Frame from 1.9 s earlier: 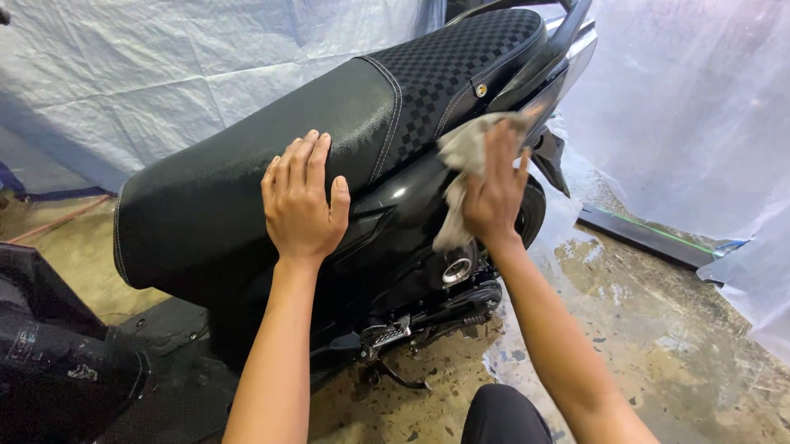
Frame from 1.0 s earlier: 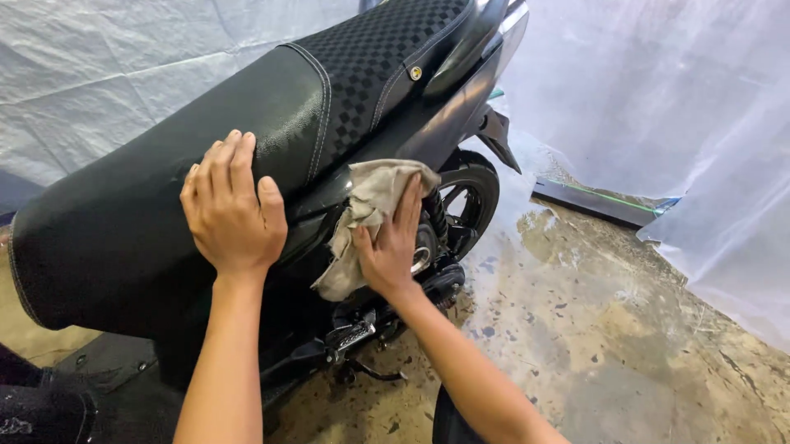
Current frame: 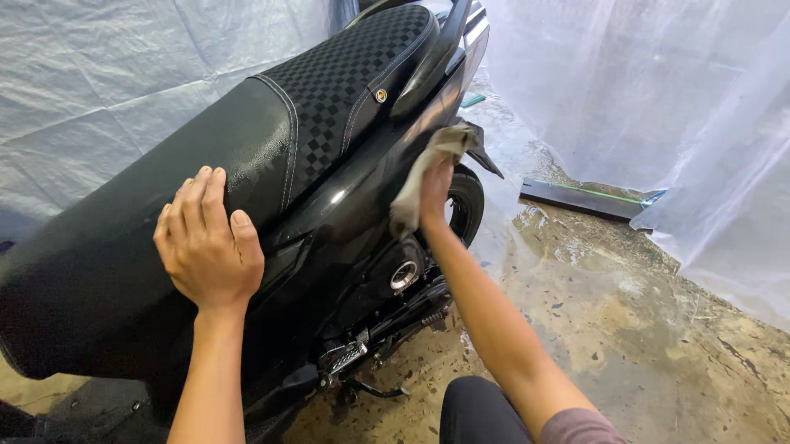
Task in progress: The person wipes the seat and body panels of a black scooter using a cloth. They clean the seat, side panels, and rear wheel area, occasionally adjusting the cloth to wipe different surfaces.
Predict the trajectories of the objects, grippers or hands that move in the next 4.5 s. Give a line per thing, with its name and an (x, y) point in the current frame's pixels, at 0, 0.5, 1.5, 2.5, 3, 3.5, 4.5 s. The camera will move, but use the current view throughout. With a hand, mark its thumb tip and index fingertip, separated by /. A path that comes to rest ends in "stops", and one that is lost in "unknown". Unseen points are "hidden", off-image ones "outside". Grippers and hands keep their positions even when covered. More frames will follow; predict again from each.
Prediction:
light gray cleaning cloth: (426, 170) (405, 146) (468, 159) (379, 157) (317, 233) (326, 140) (94, 290)
left hand: (240, 210)/(222, 167) (242, 207)/(219, 163) (234, 205)/(215, 166) (221, 210)/(201, 170) (208, 217)/(199, 172) (202, 227)/(165, 172) outside
right hand: (414, 167)/(422, 147) (373, 182)/(385, 149) (483, 126)/(480, 110) (372, 161)/(387, 146) (292, 268)/(291, 233) (304, 124)/(304, 89) (80, 356)/(40, 342)

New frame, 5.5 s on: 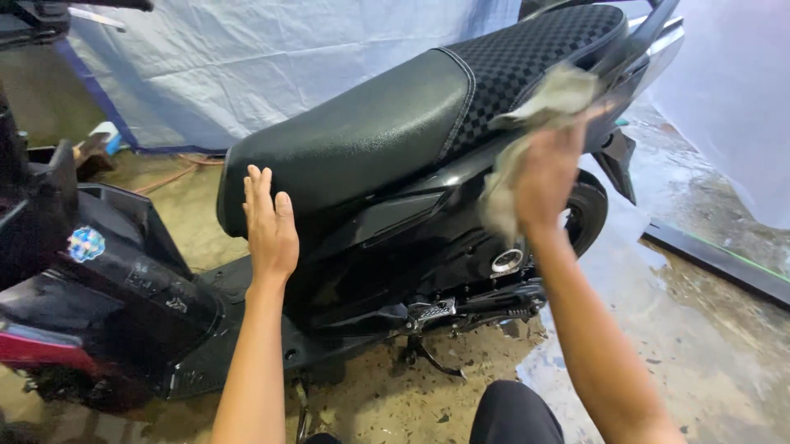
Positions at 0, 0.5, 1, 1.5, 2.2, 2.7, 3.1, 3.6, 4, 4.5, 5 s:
light gray cleaning cloth: (531, 138) (423, 205) (435, 215) (394, 224) (308, 268) (309, 262) (330, 279) (371, 222) (388, 210) (320, 297) (355, 268)
left hand: (283, 198)/(267, 171) (457, 234)/(442, 196) (464, 216)/(441, 177) (440, 213)/(411, 180) (292, 247)/(290, 251) (319, 252)/(288, 239) (344, 270)/(319, 251) (407, 235)/(391, 206) (426, 212)/(421, 183) (323, 288)/(297, 281) (376, 271)/(359, 251)
right hand: (529, 130)/(557, 96) (419, 243)/(400, 215) (458, 93)/(449, 82) (407, 104)/(406, 94) (396, 110)/(403, 93) (396, 107)/(395, 94) (395, 108)/(394, 96) (395, 109)/(393, 97) (387, 115)/(382, 100) (369, 129)/(381, 103) (365, 138)/(380, 109)

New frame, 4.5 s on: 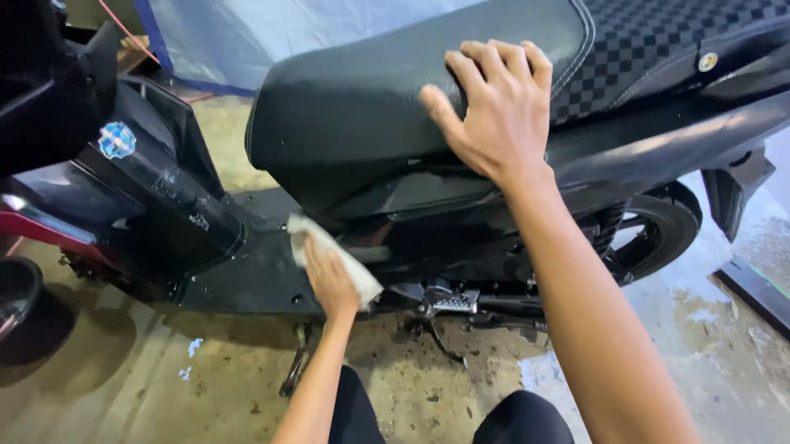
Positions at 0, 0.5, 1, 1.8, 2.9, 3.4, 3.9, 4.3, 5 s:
light gray cleaning cloth: (333, 259) (375, 242) (329, 269) (464, 196) (435, 212) (626, 147) (518, 181) (637, 136) (688, 138)
left hand: (339, 251)/(314, 236) (397, 252)/(384, 224) (329, 262)/(311, 250) (532, 196)/(534, 166) (403, 263)/(412, 239) (441, 217)/(430, 175) (433, 219)/(434, 173) (448, 227)/(439, 175) (449, 223)/(439, 176)
right hand: (427, 84)/(453, 51) (419, 94)/(449, 58) (415, 95)/(444, 63) (484, 77)/(464, 69) (418, 231)/(410, 200) (622, 127)/(646, 108) (491, 210)/(506, 171) (595, 140)/(641, 106) (659, 151)/(688, 110)

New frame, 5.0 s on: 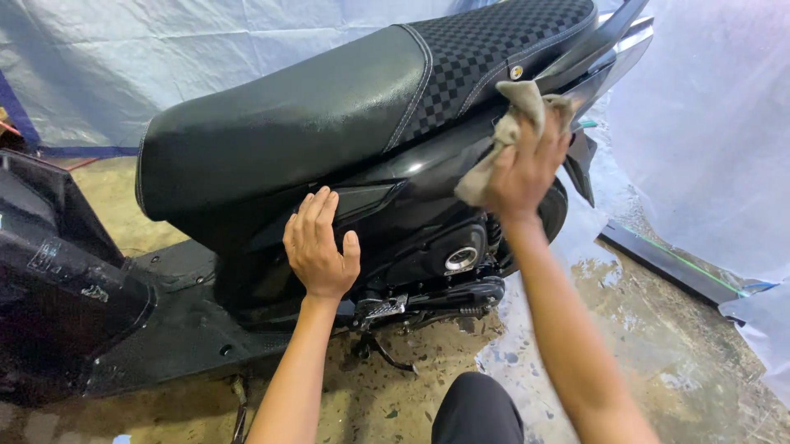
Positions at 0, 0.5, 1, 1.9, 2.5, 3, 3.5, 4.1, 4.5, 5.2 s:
light gray cleaning cloth: (516, 133) (455, 168) (555, 128) (503, 159) (393, 250) (406, 206) (274, 320) (303, 329) (311, 308) (371, 283)
left hand: (352, 233)/(336, 194) (345, 232)/(336, 193) (361, 232)/(341, 197) (341, 235)/(332, 194) (316, 245)/(320, 211) (241, 296)/(236, 269) (188, 327)/(190, 298) (248, 318)/(244, 288) (206, 336)/(202, 307) (250, 331)/(235, 301)
right hand: (500, 145)/(511, 113) (452, 195)/(442, 171) (555, 113)/(587, 86) (468, 169)/(512, 142) (392, 260)/(394, 238) (385, 227)/(393, 208) (240, 341)/(231, 331) (310, 347)/(302, 346) (323, 318)/(309, 315) (391, 299)/(382, 279)

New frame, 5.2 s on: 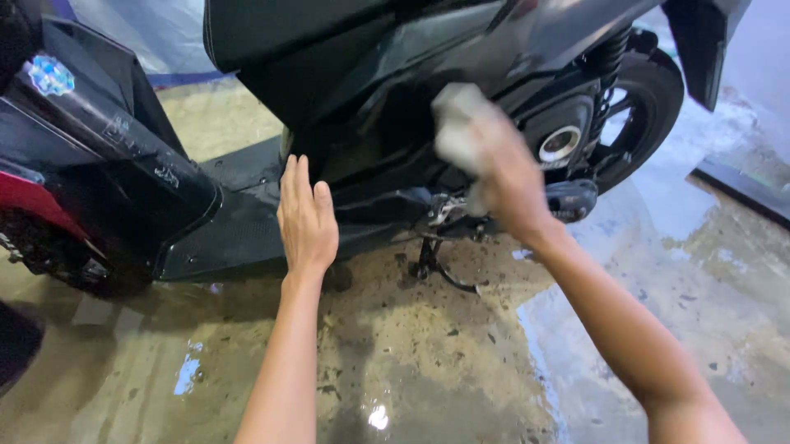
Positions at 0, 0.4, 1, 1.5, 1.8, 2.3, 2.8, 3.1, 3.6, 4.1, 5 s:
light gray cleaning cloth: (463, 127) (498, 101) (413, 174) (411, 156) (402, 206) (564, 147) (561, 159) (547, 211) (567, 184) (628, 70) (595, 84)
left hand: (322, 184)/(304, 159) (346, 188)/(324, 163) (344, 179)/(321, 154) (323, 191)/(306, 165) (350, 177)/(333, 146) (485, 135)/(484, 114) (524, 126)/(525, 130) (559, 166)/(542, 177) (571, 137)/(558, 154) (570, 89)/(548, 103) (505, 161)/(485, 116)
right hand: (484, 151)/(479, 117) (464, 129)/(495, 97) (440, 180)/(412, 161) (411, 191)/(407, 160) (405, 230)/(391, 209) (581, 127)/(542, 124) (629, 127)/(567, 122) (586, 178)/(560, 155) (617, 162)/(615, 144) (594, 104)/(601, 53) (552, 103)/(555, 73)

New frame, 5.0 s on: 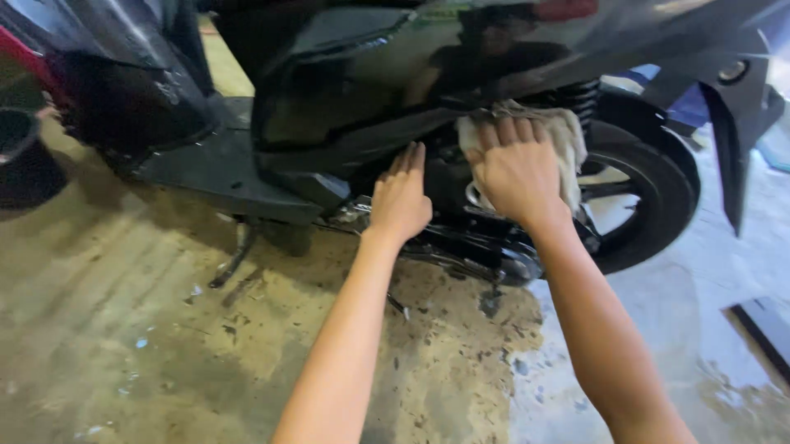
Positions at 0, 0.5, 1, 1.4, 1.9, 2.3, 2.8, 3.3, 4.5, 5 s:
light gray cleaning cloth: (525, 154) (491, 175) (498, 178) (472, 183) (531, 222) (515, 157) (513, 230) (491, 161) (520, 205) (531, 202)
left hand: (419, 199)/(418, 146) (410, 194)/(411, 155) (401, 192)/(395, 162) (399, 190)/(396, 159) (419, 202)/(423, 170) (415, 200)/(428, 175) (418, 205)/(432, 180) (416, 200)/(426, 178) stops
right hand: (471, 157)/(488, 127) (441, 147)/(464, 145) (432, 152)/(462, 160) (434, 189)/(430, 154) (552, 209)/(559, 183) (490, 169)/(503, 129) (515, 234)/(521, 210) (472, 190)/(487, 147) (517, 227)/(515, 206) (535, 226)/(536, 193)

